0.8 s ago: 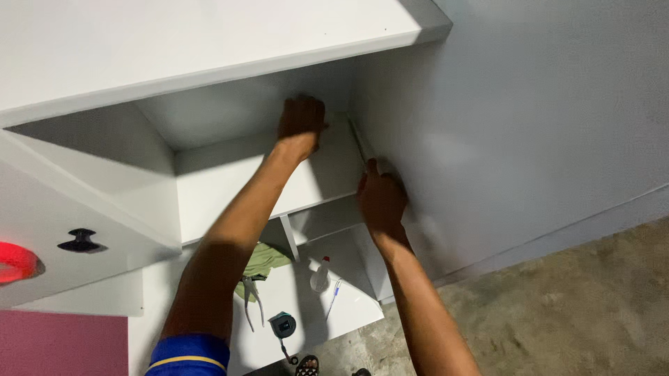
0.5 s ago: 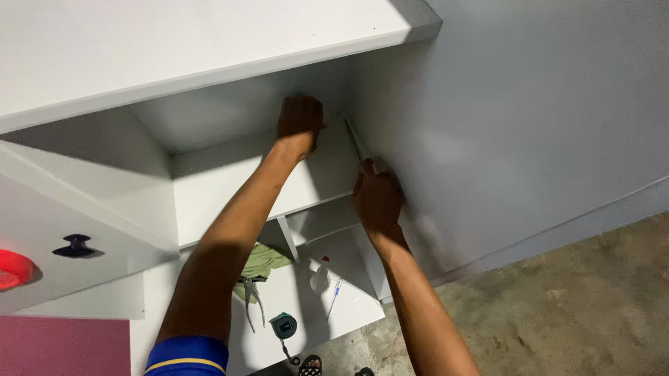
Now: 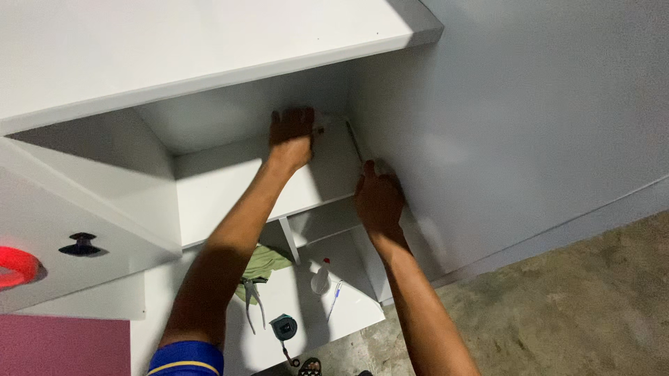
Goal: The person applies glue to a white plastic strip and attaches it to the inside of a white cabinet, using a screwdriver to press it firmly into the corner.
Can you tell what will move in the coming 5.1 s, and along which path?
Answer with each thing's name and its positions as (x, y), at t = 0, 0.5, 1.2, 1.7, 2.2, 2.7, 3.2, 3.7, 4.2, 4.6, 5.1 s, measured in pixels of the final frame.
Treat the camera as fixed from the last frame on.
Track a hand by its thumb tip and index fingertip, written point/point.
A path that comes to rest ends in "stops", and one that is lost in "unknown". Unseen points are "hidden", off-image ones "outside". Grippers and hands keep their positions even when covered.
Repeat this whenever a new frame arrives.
small translucent glue bottle with label: (317, 127) (286, 132) (323, 126) hidden hidden hidden (311, 131) (265, 132) (258, 134) (258, 135) (252, 137)
left hand: (316, 141)/(312, 114) (293, 149)/(276, 127) (330, 121)/(330, 97) (323, 137)/(325, 106) (326, 125)/(325, 110) (326, 130)/(325, 114) (307, 145)/(305, 123) (272, 154)/(259, 148) (272, 155)/(241, 139) (278, 143)/(224, 120) (272, 143)/(215, 124)

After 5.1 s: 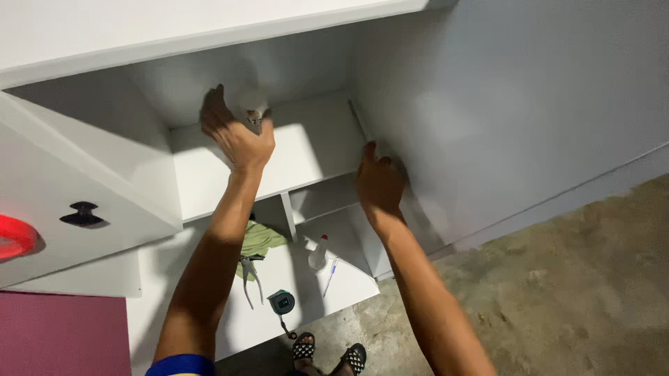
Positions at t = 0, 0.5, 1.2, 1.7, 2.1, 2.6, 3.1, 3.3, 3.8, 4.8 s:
white plastic strip: (363, 127) (364, 129) (363, 130) (363, 130) (361, 127) (363, 127) (363, 128) (363, 128) (368, 137) (375, 156)
left hand: (274, 115)/(216, 93) (354, 119)/(347, 97) (360, 132)/(353, 116) (361, 135)/(355, 116) (351, 113)/(351, 91) (338, 108)/(352, 90) (340, 110)/(352, 89) (338, 114)/(349, 91) (339, 111)/(350, 93) (315, 86)/(317, 86)
right hand: (368, 167)/(374, 151) (367, 170)/(374, 152) (364, 174)/(370, 153) (366, 173)/(372, 152) (366, 174)/(372, 152) (363, 174)/(372, 153) (366, 175)/(372, 153) (364, 175)/(373, 152) (371, 180)/(379, 163) (383, 198)/(387, 182)

